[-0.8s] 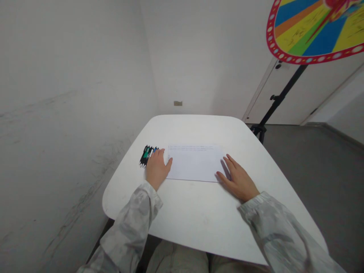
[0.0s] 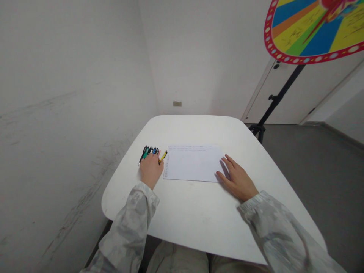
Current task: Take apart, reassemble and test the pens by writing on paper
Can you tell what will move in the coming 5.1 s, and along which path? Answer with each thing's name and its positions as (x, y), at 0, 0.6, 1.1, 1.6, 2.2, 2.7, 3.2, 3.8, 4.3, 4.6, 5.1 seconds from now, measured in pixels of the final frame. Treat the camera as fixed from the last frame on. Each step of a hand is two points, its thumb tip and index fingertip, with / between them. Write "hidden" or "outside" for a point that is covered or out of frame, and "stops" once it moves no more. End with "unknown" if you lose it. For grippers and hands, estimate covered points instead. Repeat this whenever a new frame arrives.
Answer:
yellow and black pen barrel: (163, 158) (191, 158) (195, 158) (195, 157) (193, 159) (195, 162) (195, 158) stops
left hand: (162, 159)/(160, 161) (188, 161)/(185, 161) (193, 160)/(190, 159) (192, 159)/(189, 157) (195, 162)/(195, 158) (197, 165)/(200, 161) (192, 161)/(193, 158) (191, 159)/(190, 158) stops
right hand: (218, 172)/(221, 158) (216, 166)/(213, 156) (206, 158)/(203, 157) (207, 159)/(204, 156) (204, 163)/(202, 160) (203, 163)/(200, 164) (208, 159)/(207, 162) stops

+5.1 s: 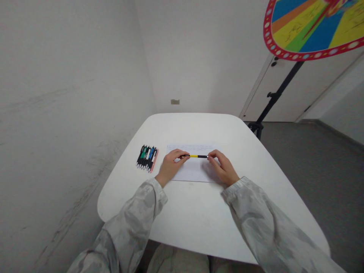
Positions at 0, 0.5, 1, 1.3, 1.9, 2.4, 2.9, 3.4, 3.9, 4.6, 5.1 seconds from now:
metal pen tip cone: hidden hidden hidden hidden hidden hidden (214, 151) (223, 155) (223, 158) (221, 157) (224, 159)
right hand: (209, 158)/(208, 160) (208, 158)/(206, 156) (207, 158)/(205, 156) (207, 159)/(205, 152) (209, 158)/(206, 152) (208, 158)/(205, 154) (218, 153)/(215, 147) (227, 156)/(224, 156) (226, 159)/(224, 159) (224, 161)/(222, 156) (214, 157)/(213, 155)

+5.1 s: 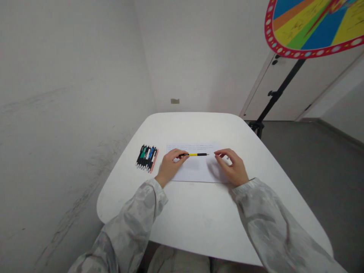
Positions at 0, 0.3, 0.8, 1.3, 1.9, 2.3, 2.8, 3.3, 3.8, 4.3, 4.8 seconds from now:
yellow and black pen barrel: (193, 155) (194, 155) (192, 155) (194, 155) (195, 157) (184, 154) (180, 159) (180, 162) (181, 151) stops
thin ink refill: hidden hidden hidden hidden (211, 157) (211, 154) (208, 157) (206, 159) (200, 160) (200, 160) (189, 158)
metal pen tip cone: (227, 159) (227, 159) (223, 154) (207, 163) stops
left hand: (188, 157)/(188, 155) (188, 157)/(189, 155) (186, 157)/(187, 156) (188, 157)/(188, 155) (189, 158)/(190, 157) (179, 155)/(179, 154) (179, 163)/(176, 166) (182, 164)/(177, 169) (189, 160)/(187, 163) (190, 161)/(188, 163) (187, 164)/(185, 168)
right hand: (217, 157)/(215, 155) (220, 156)/(218, 154) (223, 156)/(223, 157) (209, 165)/(207, 162) (214, 158)/(213, 159) (221, 155)/(223, 158) (219, 158)/(221, 161) (217, 159)/(218, 162) (211, 158)/(211, 160) (211, 159)/(212, 162) (207, 163)/(208, 165)

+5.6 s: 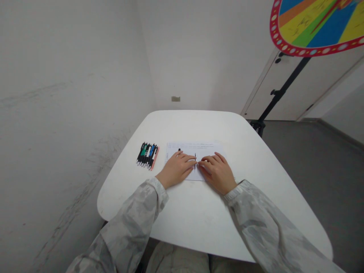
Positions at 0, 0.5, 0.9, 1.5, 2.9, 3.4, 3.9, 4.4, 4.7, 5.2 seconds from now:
small pen spring: (198, 162) (197, 165) (199, 165) (199, 165) (199, 165) (199, 166) (198, 167) (205, 156) stops
left hand: (193, 168)/(198, 165) (194, 170)/(196, 169) (190, 164)/(192, 161) (171, 157)/(176, 150) (191, 165)/(189, 165) (189, 166)/(187, 167) (190, 166)/(187, 165) (184, 161)/(185, 162) stops
right hand: (201, 166)/(197, 166) (202, 167)/(196, 167) (207, 163)/(201, 160) (209, 167)/(209, 152) (201, 169)/(198, 165) (201, 169)/(198, 165) (202, 169)/(198, 168) (207, 157)/(206, 157) (209, 158)/(207, 158) (210, 157)/(209, 156)

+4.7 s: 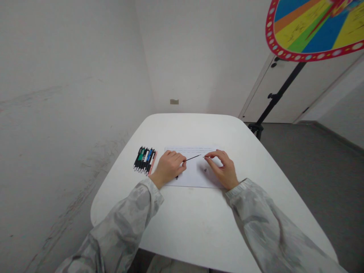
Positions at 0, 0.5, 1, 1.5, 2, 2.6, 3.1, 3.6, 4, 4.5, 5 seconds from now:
yellow and black pen barrel: (177, 177) (177, 177) (177, 177) (177, 177) (177, 177) (177, 177) (177, 169) (176, 164) (179, 156) (181, 157) (184, 158)
thin ink refill: (192, 158) (193, 157) (194, 158) (195, 158) (195, 159) (196, 159) (196, 158) (201, 153) (206, 151) (206, 154) (203, 157)
left hand: (184, 161)/(184, 162) (183, 161)/(184, 161) (184, 161)/(185, 161) (185, 161)/(186, 161) (186, 162)/(187, 162) (187, 162)/(188, 162) (187, 161)/(187, 156) (179, 162)/(175, 162) (180, 158)/(179, 156) (182, 158)/(182, 156) (185, 160)/(185, 159)
right hand: (207, 158)/(206, 158) (208, 157)/(207, 156) (208, 157)/(207, 156) (207, 158)/(206, 157) (205, 159)/(205, 158) (207, 157)/(206, 159) (207, 158)/(208, 160) (211, 155)/(212, 158) (217, 153)/(218, 155) (217, 154)/(218, 157) (212, 156)/(214, 160)

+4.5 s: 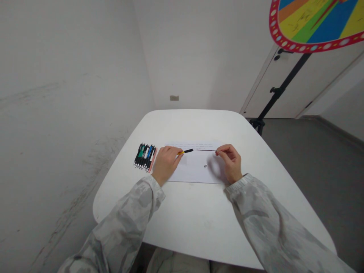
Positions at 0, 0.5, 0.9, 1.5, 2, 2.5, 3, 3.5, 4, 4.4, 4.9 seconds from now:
yellow and black pen barrel: (182, 153) (185, 155) (189, 159) stops
thin ink refill: (207, 150) (204, 153) (203, 157) (203, 157) (203, 158) (203, 158) (203, 158) (203, 157) (202, 157) (202, 159) hidden
left hand: (183, 154)/(182, 153) (186, 157)/(185, 156) (190, 161)/(190, 158) stops
right hand: (218, 151)/(219, 153) (213, 153)/(215, 156) (205, 156)/(206, 159) (206, 157)/(208, 161) (203, 158)/(205, 161) stops

